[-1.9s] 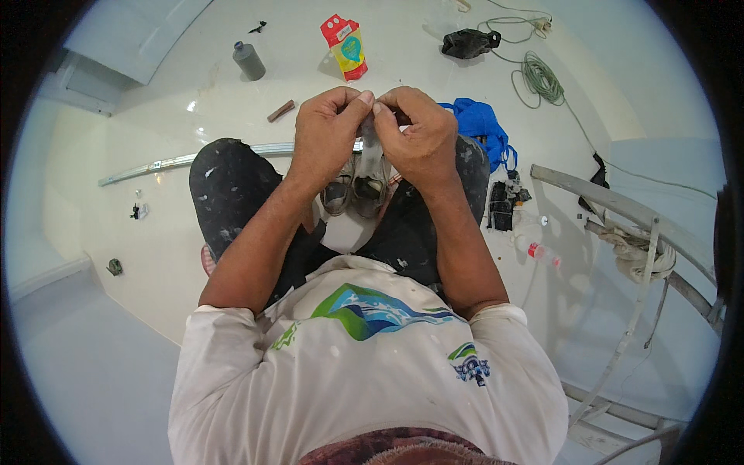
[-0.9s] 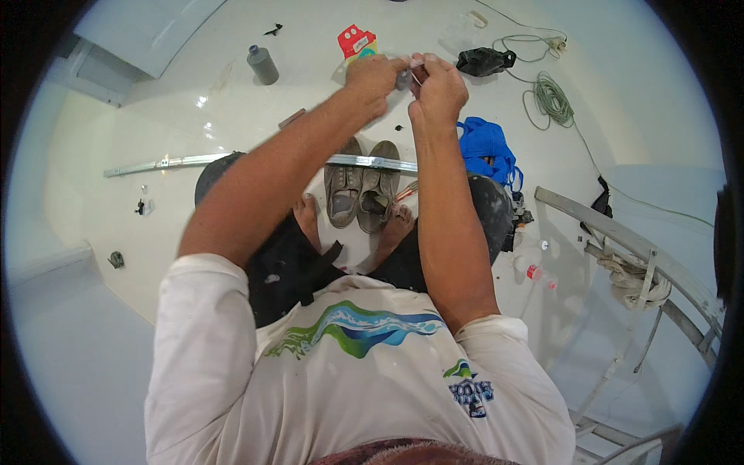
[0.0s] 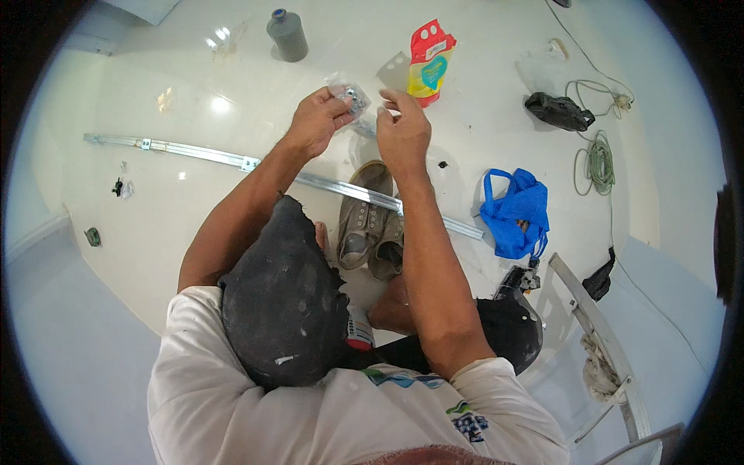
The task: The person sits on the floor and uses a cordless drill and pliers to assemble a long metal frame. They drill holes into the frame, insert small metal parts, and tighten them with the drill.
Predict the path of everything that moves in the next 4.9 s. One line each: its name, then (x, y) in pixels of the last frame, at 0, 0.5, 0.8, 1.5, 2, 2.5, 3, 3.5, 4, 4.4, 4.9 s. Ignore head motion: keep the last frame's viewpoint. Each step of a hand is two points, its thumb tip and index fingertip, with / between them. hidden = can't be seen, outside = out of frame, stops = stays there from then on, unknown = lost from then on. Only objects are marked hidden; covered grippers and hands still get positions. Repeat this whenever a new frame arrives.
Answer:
long clear plastic packet with metal bracket: (351, 102) (354, 118) (348, 115) (329, 118) (337, 122) (319, 120) (335, 120) (344, 126) stops
metal roller with gray wheels: hidden hidden hidden hidden hidden hidden hidden (299, 103) (473, 120) (595, 217) (631, 228)
left hand: (347, 94)/(353, 90) (348, 110)/(343, 108) (339, 99)/(342, 104) (320, 92)/(318, 93) (289, 106)/(279, 106) (255, 100)/(258, 101) (304, 117)/(307, 107) (308, 109)/(306, 98) (504, 100)/(467, 105) (589, 210)/(573, 194) (401, 133)/(398, 118)
right hand: (382, 114)/(384, 97) (368, 105)/(359, 107) (370, 108)/(362, 109) (330, 114)/(331, 117) (434, 133)/(434, 133) (507, 163)/(507, 162) (481, 119)/(492, 112) (457, 79)/(462, 68) (512, 119)/(477, 117) (616, 219)/(592, 231) (646, 233)/(635, 231)

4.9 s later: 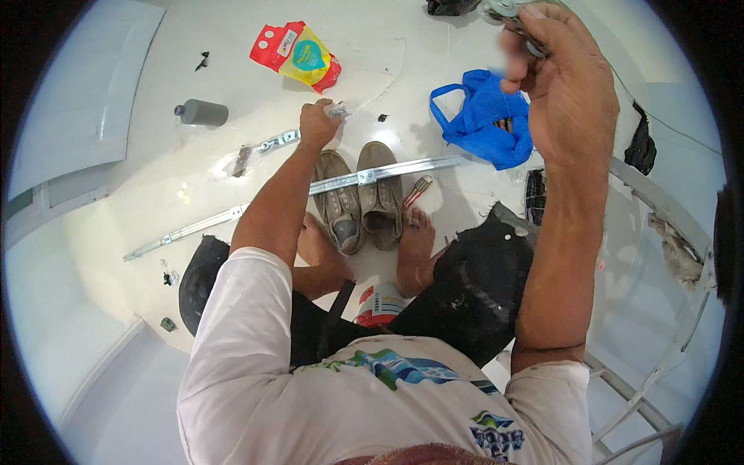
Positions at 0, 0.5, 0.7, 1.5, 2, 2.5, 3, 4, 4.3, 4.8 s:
metal roller with gray wheels: (511, 16) (446, 48) (424, 45) (407, 37) (377, 57) (374, 66) (374, 62) (358, 87) (341, 63) (361, 98)
small clear bag of bolts: (337, 110) (355, 97) (356, 105) (358, 59) (312, 88) (305, 98) (289, 99) (345, 89) (290, 75) (271, 63)
left hand: (339, 115)/(329, 106) (348, 96)/(347, 95) (351, 106)/(347, 106) (252, 118)/(247, 112) (285, 92)/(301, 88) (268, 90)/(283, 83) (305, 99)/(301, 73) (313, 54)/(308, 55) (265, 41)/(275, 43) (257, 45)/(263, 48)
right hand: (538, 4)/(521, 15) (432, 20)/(412, 30) (389, 59)/(393, 58) (372, 59)/(366, 44) (337, 88)/(342, 71) (336, 97)/(330, 75) (338, 89)/(331, 75) (335, 49)/(330, 60) (314, 63)/(314, 57) (302, 149)/(284, 137)

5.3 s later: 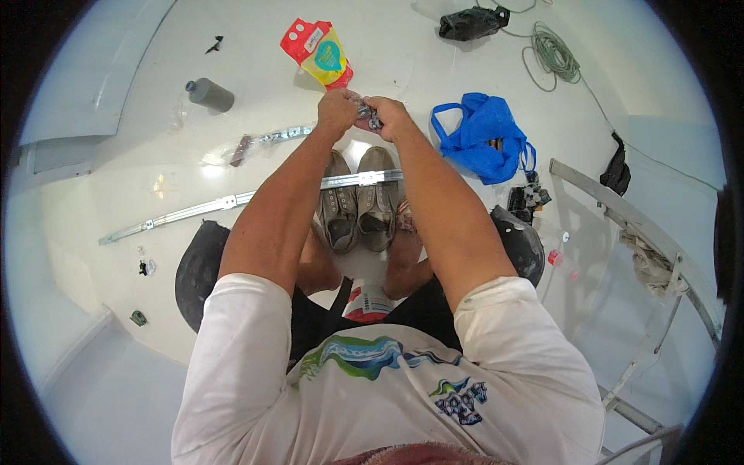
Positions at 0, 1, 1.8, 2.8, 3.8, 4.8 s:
metal roller with gray wheels: (373, 119) hidden hidden (391, 94) (360, 117) (326, 106)
small clear bag of bolts: (362, 110) (350, 122) hidden hidden hidden hidden
steel bolt: hidden hidden (360, 116) (385, 47) (376, 135) (359, 118)
left hand: (356, 101)/(355, 101) (337, 119)/(337, 116) (332, 140)/(332, 137) (380, 126)/(380, 89) (332, 143)/(344, 114) (316, 148)/(275, 92)
right hand: (364, 98)/(358, 101) (358, 119)/(357, 115) (373, 110)/(371, 109) (430, 51)/(398, 36) (419, 136)/(406, 122) (376, 118)/(356, 111)

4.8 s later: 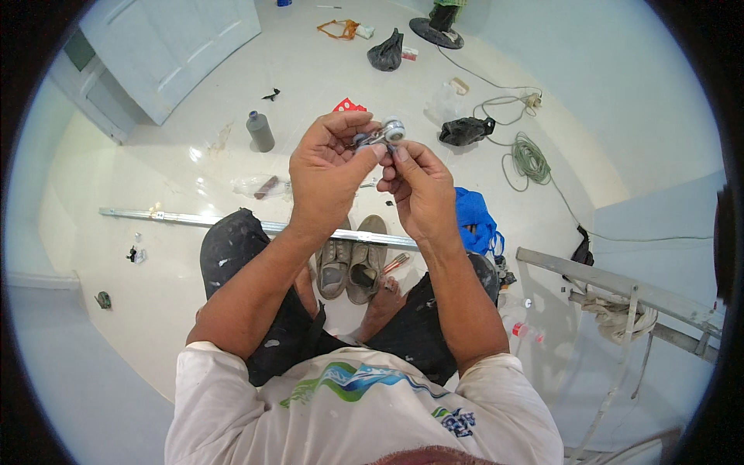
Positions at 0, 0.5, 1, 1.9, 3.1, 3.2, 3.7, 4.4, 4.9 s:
metal roller with gray wheels: (381, 134) (395, 149) (405, 160) (404, 161) (377, 141) (376, 142) (378, 149) (382, 152) (382, 144)
left hand: (376, 147)/(365, 116) (389, 165)/(379, 119) (396, 176)/(393, 125) (396, 176)/(392, 129) (365, 145)/(369, 131) (365, 147)/(370, 133) (372, 152)/(379, 143) (373, 150)/(385, 147) (380, 153)/(383, 141)
right hand: (402, 150)/(391, 146) (408, 151)/(386, 157) (418, 150)/(395, 161) (419, 149)/(399, 165) (396, 155)/(395, 163) (396, 156)/(396, 164) (404, 148)/(402, 169) (406, 163)/(412, 163) (413, 151)/(403, 164)

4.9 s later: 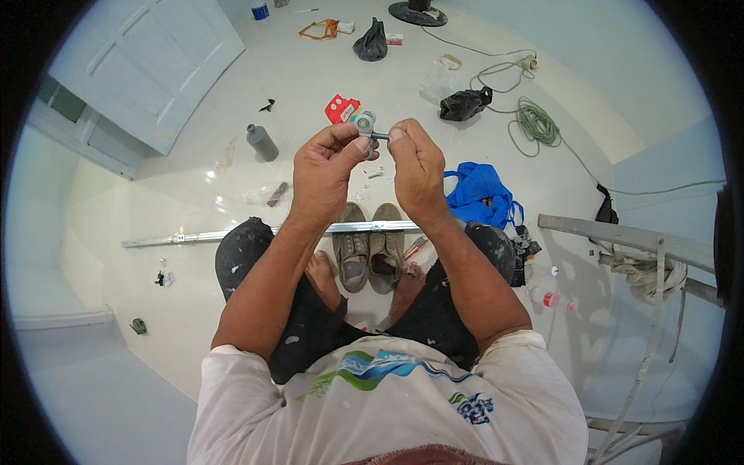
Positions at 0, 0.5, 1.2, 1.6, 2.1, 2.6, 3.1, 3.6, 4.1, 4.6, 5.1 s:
metal roller with gray wheels: (365, 131) (372, 128) (380, 135) (378, 134) (374, 132) (371, 131) (379, 126) (364, 140) (363, 148) stops
left hand: (364, 140)/(366, 128) (367, 142)/(365, 128) (372, 147)/(370, 128) (363, 131)/(362, 120) (368, 133)/(369, 121) (356, 129)/(360, 111) (362, 137)/(364, 119) (369, 151)/(364, 117) (373, 159)/(367, 142) (369, 154)/(363, 137) (374, 158)/(367, 140)
right hand: (396, 132)/(389, 147) (395, 124)/(383, 146) (390, 130)/(376, 146) (392, 122)/(386, 139) (399, 117)/(384, 136) (373, 143)/(366, 152) (379, 139)/(368, 144) (388, 137)/(379, 130) (385, 147)/(383, 137) (393, 138)/(394, 135) (398, 134)/(394, 131)

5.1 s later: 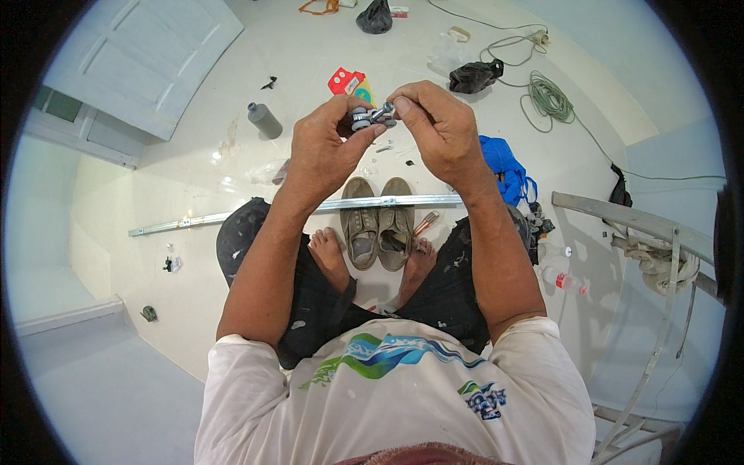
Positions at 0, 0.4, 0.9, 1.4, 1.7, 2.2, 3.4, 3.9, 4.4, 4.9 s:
metal roller with gray wheels: (370, 117) (367, 120) (365, 122) (366, 122) (364, 124) (367, 104) (366, 109) (354, 102) (353, 100) (372, 99)
steel bolt: (386, 110) (378, 116) (375, 119) (376, 120) (371, 120) (388, 113) hidden (367, 113) (364, 109) (383, 110)
left hand: (379, 130)/(371, 112) (381, 130)/(370, 112) (380, 131)/(371, 115) (376, 129)/(367, 112) (374, 132)/(368, 114) (379, 122)/(368, 104) (373, 122)/(363, 102) (340, 96)/(358, 102) (346, 102)/(358, 105) (372, 111)/(373, 102)
right hand: (404, 104)/(400, 102) (389, 111)/(403, 123) (388, 118)/(400, 117) (391, 123)/(402, 118) (386, 120)/(400, 114) (388, 115)/(389, 114) (383, 109)/(365, 112) (386, 114)/(369, 114) (380, 111)/(372, 116) (397, 94)/(386, 124)

